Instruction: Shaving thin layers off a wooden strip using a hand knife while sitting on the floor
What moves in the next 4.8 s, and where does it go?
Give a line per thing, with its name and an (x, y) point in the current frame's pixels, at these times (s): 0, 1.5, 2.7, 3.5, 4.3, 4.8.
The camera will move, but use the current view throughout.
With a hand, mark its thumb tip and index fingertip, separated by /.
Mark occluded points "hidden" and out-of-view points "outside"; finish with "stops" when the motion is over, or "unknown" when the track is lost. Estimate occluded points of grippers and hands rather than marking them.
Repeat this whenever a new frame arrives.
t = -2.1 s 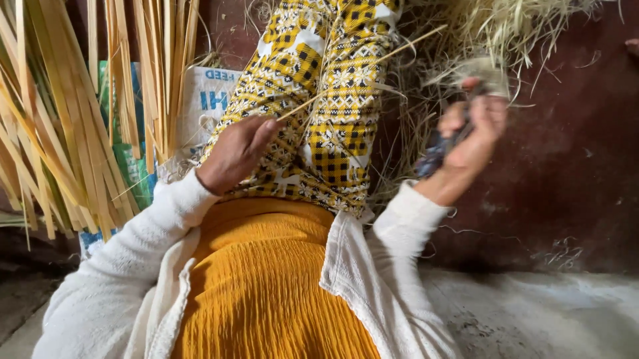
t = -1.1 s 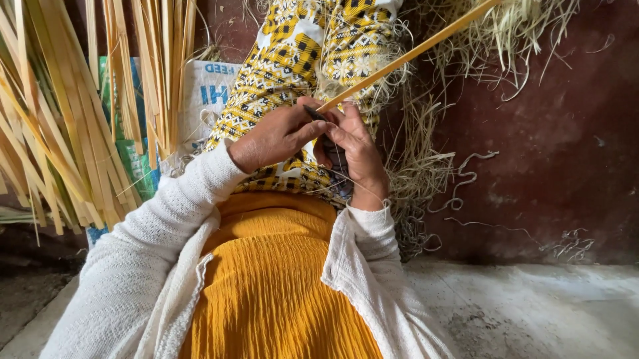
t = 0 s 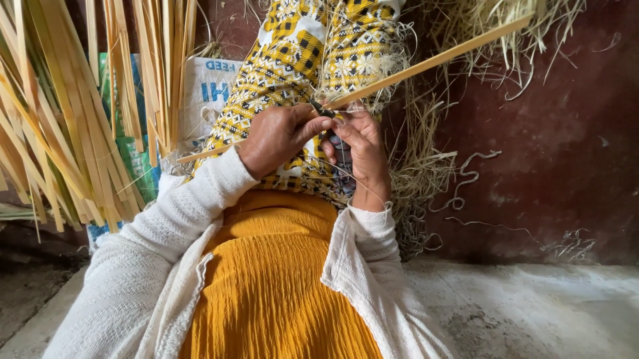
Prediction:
thin flat bamboo strip: (354, 96) (331, 113) (334, 98) (362, 75) (363, 78) (354, 90)
hand knife with dark wrapped handle: (337, 145) (358, 145) (417, 143) (341, 143) (343, 140) (346, 138)
left hand: (329, 121)/(311, 132) (323, 124)/(297, 146) (302, 123)/(299, 131) (331, 113)/(333, 94) (341, 111)/(324, 119) (346, 114)/(322, 130)
right hand: (338, 120)/(333, 103) (357, 114)/(358, 96) (439, 96)/(426, 83) (337, 116)/(340, 95) (342, 111)/(341, 94) (346, 113)/(344, 104)

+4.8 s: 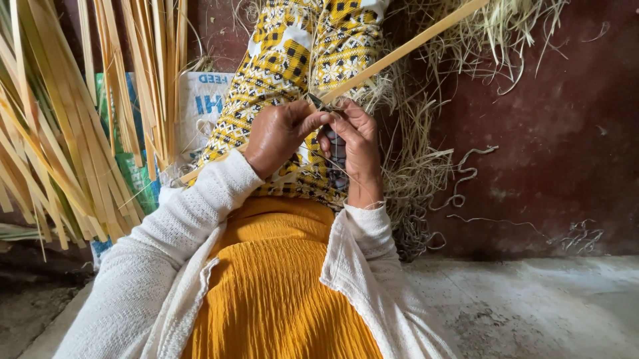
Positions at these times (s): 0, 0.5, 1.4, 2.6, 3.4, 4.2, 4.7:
thin flat bamboo strip: (336, 93) (327, 116) (314, 105) (305, 138) (289, 128) (312, 128) (286, 148)
hand knife with dark wrapped handle: (334, 140) (372, 131) (374, 135) (377, 133) (384, 135) (336, 153) (366, 140)
left hand: (331, 115)/(309, 133) (317, 133)/(298, 150) (290, 127)/(296, 133) (288, 152)/(293, 152) (270, 143)/(278, 144) (292, 145)/(296, 142) (268, 162)/(273, 161)
right hand: (333, 116)/(331, 107) (380, 106)/(377, 94) (375, 100)/(367, 88) (376, 104)/(374, 89) (387, 101)/(382, 88) (327, 130)/(323, 120) (359, 116)/(359, 103)

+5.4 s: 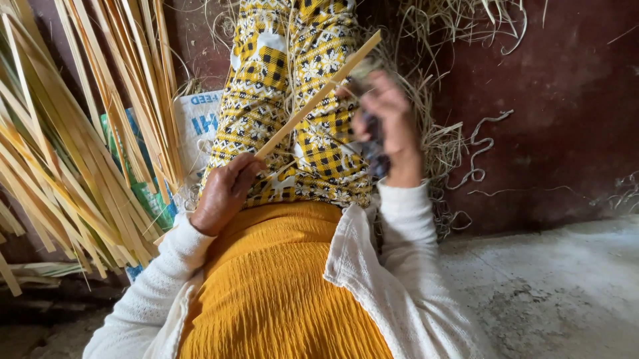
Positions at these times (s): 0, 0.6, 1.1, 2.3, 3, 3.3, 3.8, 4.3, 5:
thin flat bamboo strip: (272, 145) (283, 142) (271, 158) (321, 91) (324, 89) (325, 91) (310, 136) (336, 87) (328, 109)
hand knife with dark wrapped handle: (370, 127) (330, 148) (354, 124) (334, 144) (325, 143) (328, 142) (404, 117) (348, 146) (330, 150)
left hand: (258, 167)/(262, 164) (266, 165)/(271, 161) (258, 175)/(264, 173) (313, 132)/(309, 135) (313, 120)/(306, 134) (308, 118)/(296, 140) (300, 153)/(282, 171) (303, 132)/(299, 133) (307, 130)/(297, 147)
right hand: (360, 91)/(358, 74) (317, 128)/(309, 120) (342, 98)/(342, 91) (326, 115)/(321, 85) (315, 120)/(309, 103) (320, 122)/(314, 115) (411, 83)/(402, 73) (340, 119)/(336, 81) (323, 129)/(316, 114)

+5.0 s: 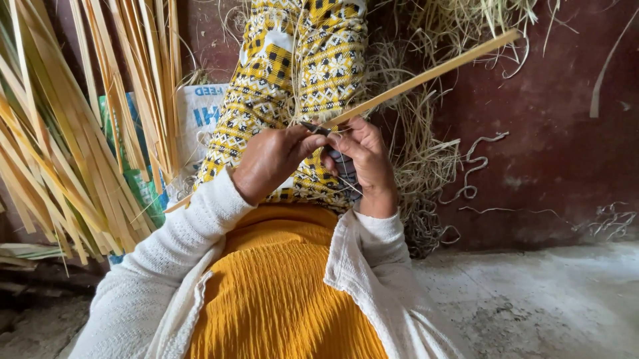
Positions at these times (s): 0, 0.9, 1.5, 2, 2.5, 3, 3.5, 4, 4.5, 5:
thin flat bamboo strip: (342, 118) (272, 142) (323, 131) (307, 146) (283, 163) (320, 112) (317, 130) (295, 156) (278, 168) (285, 147)
hand knife with dark wrapped handle: (338, 158) (468, 117) (335, 160) (367, 149) (409, 128) (330, 166) (354, 149) (376, 135) (392, 130) (419, 142)
left hand: (320, 136)/(307, 152) (254, 162)/(259, 164) (300, 145)/(305, 141) (288, 156)/(297, 154) (270, 173)/(278, 168) (289, 138)/(297, 136) (295, 151)/(299, 147) (281, 168)/(288, 165) (269, 177)/(277, 173) (268, 161)/(286, 177)
right hand: (334, 137)/(328, 122) (494, 88)/(503, 66) (329, 143)/(323, 127) (361, 125)/(360, 113) (411, 103)/(409, 89) (319, 140)/(315, 121) (346, 125)/(343, 112) (375, 113)/(375, 100) (393, 101)/(393, 88) (428, 101)/(438, 69)

